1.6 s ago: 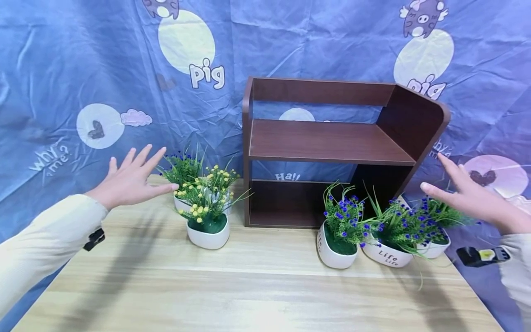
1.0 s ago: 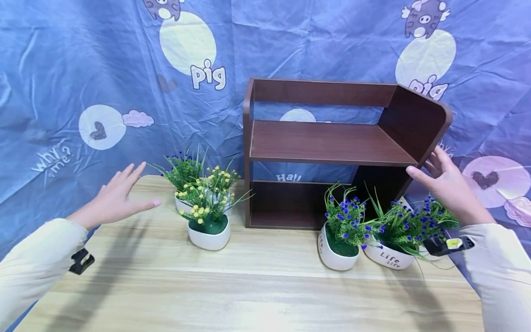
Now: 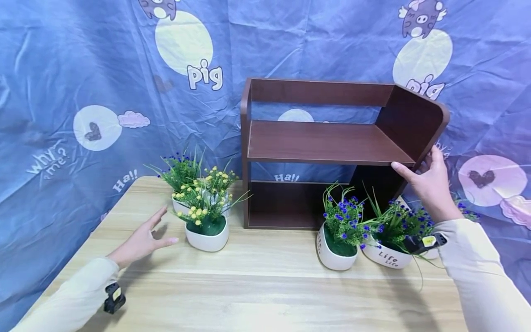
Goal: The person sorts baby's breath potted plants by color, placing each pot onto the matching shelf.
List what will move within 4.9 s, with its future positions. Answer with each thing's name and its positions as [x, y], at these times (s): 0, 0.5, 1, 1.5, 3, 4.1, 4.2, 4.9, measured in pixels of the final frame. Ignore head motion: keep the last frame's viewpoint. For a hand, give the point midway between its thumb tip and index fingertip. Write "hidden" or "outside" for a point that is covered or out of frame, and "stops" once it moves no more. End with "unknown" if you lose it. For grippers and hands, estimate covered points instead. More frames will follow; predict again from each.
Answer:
yellow baby's breath in smooth oval white pot: [207, 223] [207, 223] [207, 224] [207, 226] [265, 225] [315, 120] [314, 116] [302, 113]
left hand: [173, 222] [189, 231] [196, 232] [199, 232] [258, 229] [308, 126] [307, 123] [298, 117]

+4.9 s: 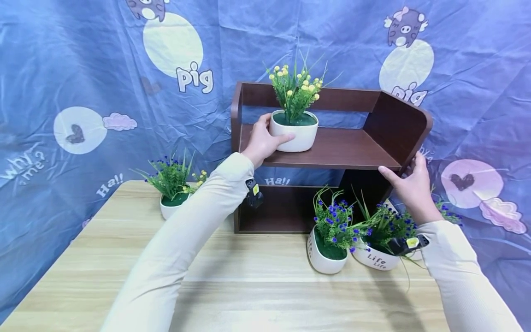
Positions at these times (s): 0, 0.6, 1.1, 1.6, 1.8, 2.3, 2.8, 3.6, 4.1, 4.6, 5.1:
left hand: [289, 121] [285, 121] [284, 118] [283, 128] [286, 135] [279, 168] [250, 207] [205, 215] [199, 212] stops

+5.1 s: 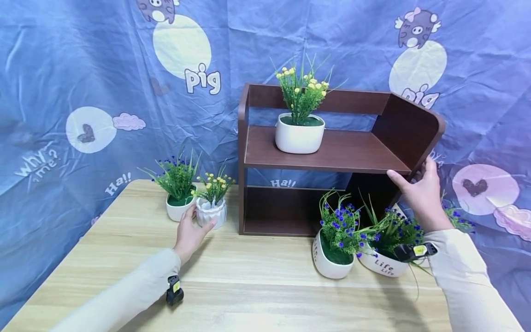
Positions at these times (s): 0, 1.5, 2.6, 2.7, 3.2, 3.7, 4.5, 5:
yellow baby's breath in ribbed round white pot: [212, 205] [214, 207] [213, 209] [211, 211] [210, 219] [221, 229] [290, 225] [332, 190]
left hand: [206, 213] [213, 213] [211, 215] [211, 217] [209, 228] [218, 238] [286, 232] [324, 194]

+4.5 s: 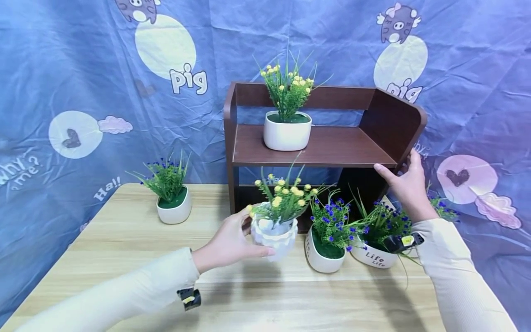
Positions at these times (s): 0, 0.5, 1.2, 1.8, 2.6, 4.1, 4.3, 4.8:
yellow baby's breath in ribbed round white pot: [275, 221] [315, 185] [338, 139] [340, 132] [342, 129] [340, 129] [341, 128] [344, 124]
left hand: [276, 229] [311, 190] [340, 145] [342, 137] [341, 135] [349, 162] [351, 170] [355, 163]

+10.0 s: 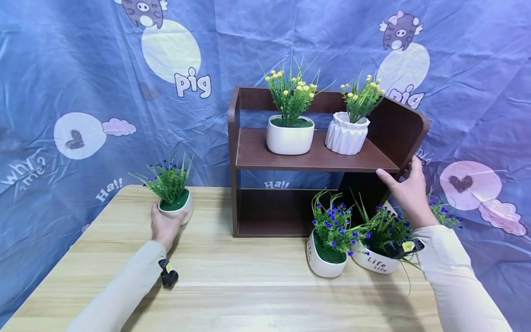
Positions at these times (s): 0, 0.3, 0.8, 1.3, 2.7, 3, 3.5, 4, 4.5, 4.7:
purple baby's breath in oval white pot: [173, 200] [174, 200] [173, 201] [173, 205] [197, 233] [203, 238] [229, 246] [255, 249] [266, 236] [268, 231]
left hand: [173, 208] [174, 207] [173, 208] [173, 211] [194, 240] [200, 247] [224, 253] [250, 257] [264, 244] [265, 238]

